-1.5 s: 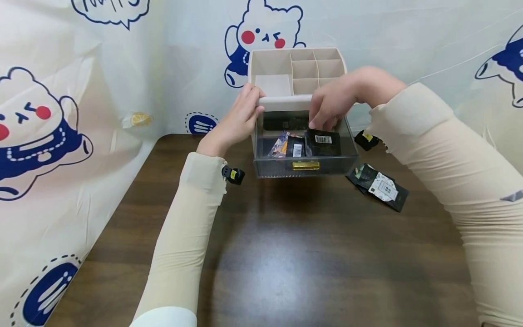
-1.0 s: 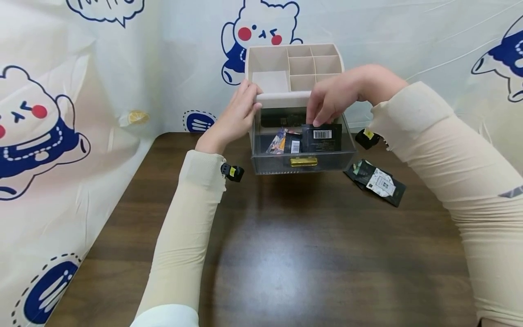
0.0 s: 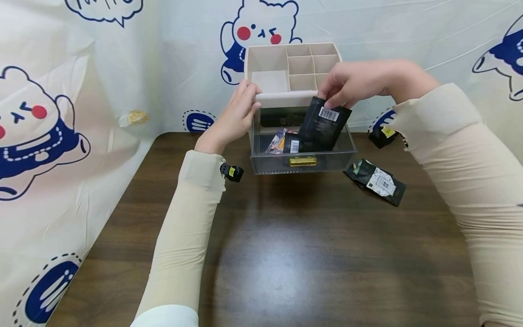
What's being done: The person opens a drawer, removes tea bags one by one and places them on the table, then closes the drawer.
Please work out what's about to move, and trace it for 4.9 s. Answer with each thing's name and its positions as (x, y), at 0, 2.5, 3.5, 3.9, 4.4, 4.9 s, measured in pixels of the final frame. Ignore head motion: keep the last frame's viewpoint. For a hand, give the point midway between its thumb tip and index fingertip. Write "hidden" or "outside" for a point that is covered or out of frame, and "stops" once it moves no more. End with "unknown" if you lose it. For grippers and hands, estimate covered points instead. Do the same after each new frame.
black tea bag with barcode: (324, 124) (395, 186) (390, 191) stops
right hand: (314, 107) (406, 180) (385, 110) (337, 74) (282, 86) (280, 125)

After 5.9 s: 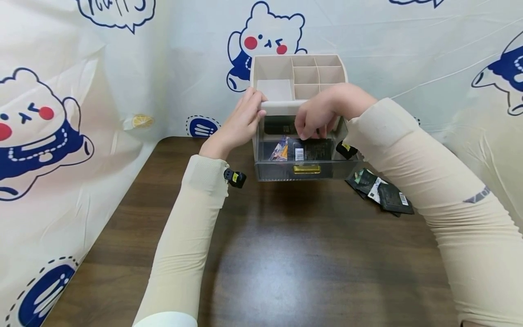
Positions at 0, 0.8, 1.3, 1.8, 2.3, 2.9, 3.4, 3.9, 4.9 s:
black tea bag with barcode: (310, 152) (310, 152) (322, 129) (383, 117) (409, 156) (405, 196) (403, 200) stops
right hand: (296, 139) (294, 136) (309, 106) (379, 97) (405, 140) (399, 183) (396, 172) (372, 128) (287, 126)

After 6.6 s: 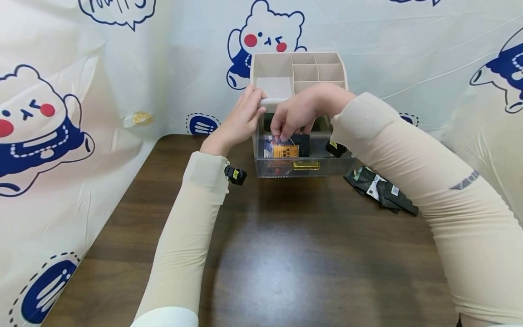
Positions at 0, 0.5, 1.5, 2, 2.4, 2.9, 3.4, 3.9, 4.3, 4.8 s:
tea bag with orange label: (285, 150) (290, 138) (407, 130) (411, 153) (415, 172) (419, 199) stops
upper clear drawer with gold handle: (305, 153) (305, 153) (305, 153) (305, 153) (305, 153) (305, 153) (305, 153) (304, 149) (303, 138) (302, 134)
right hand: (274, 139) (281, 124) (404, 118) unknown

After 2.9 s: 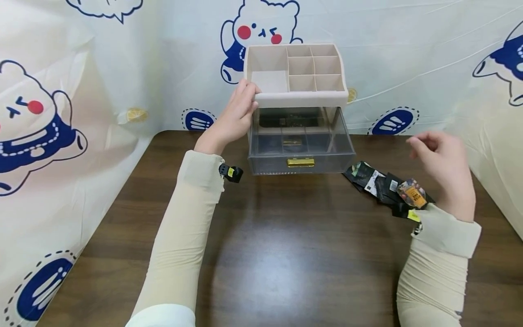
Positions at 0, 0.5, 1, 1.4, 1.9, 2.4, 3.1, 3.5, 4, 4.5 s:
upper clear drawer with gold handle: (301, 149) (301, 149) (299, 145) (298, 134) (297, 130) (295, 118) stops
middle clear drawer with gold handle: (292, 144) (292, 144) (292, 144) (292, 144) (292, 144) (292, 144) (288, 143) (288, 143) (291, 157) (295, 172)
right hand: (403, 142) (327, 154) (306, 159) (302, 142) (299, 135) (296, 116) (289, 144) (291, 141) (296, 159) (298, 180)

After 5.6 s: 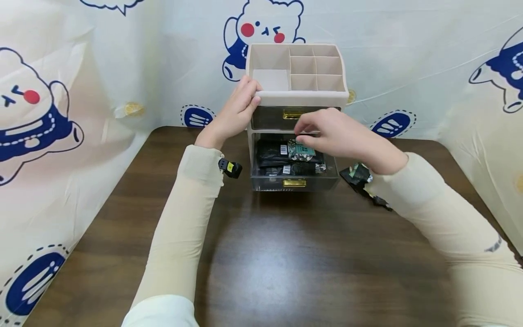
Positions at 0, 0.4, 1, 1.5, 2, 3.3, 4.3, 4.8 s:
tea bag with teal label: (305, 152) (305, 152) (300, 159) (301, 162) (302, 165) (308, 159) (379, 148) (366, 197)
right hand: (289, 140) (259, 149) (259, 152) (264, 160) (270, 159) (301, 136) (376, 134) (363, 182)

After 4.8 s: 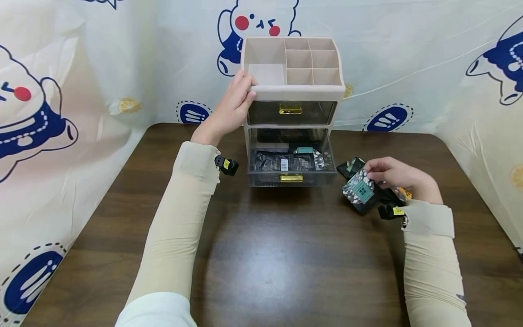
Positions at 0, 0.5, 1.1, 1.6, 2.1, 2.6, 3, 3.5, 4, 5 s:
tea bag with teal label: (362, 192) (356, 198) (350, 200) stops
black tea bag with barcode: (274, 163) (274, 163) (274, 163) (274, 163) (274, 163) (274, 163) (272, 161) (272, 162) (271, 160) (276, 149)
right hand: (359, 177) (350, 180) (349, 158) (312, 125) (270, 135) (262, 147) (261, 152) (260, 154) (264, 149) (274, 136)

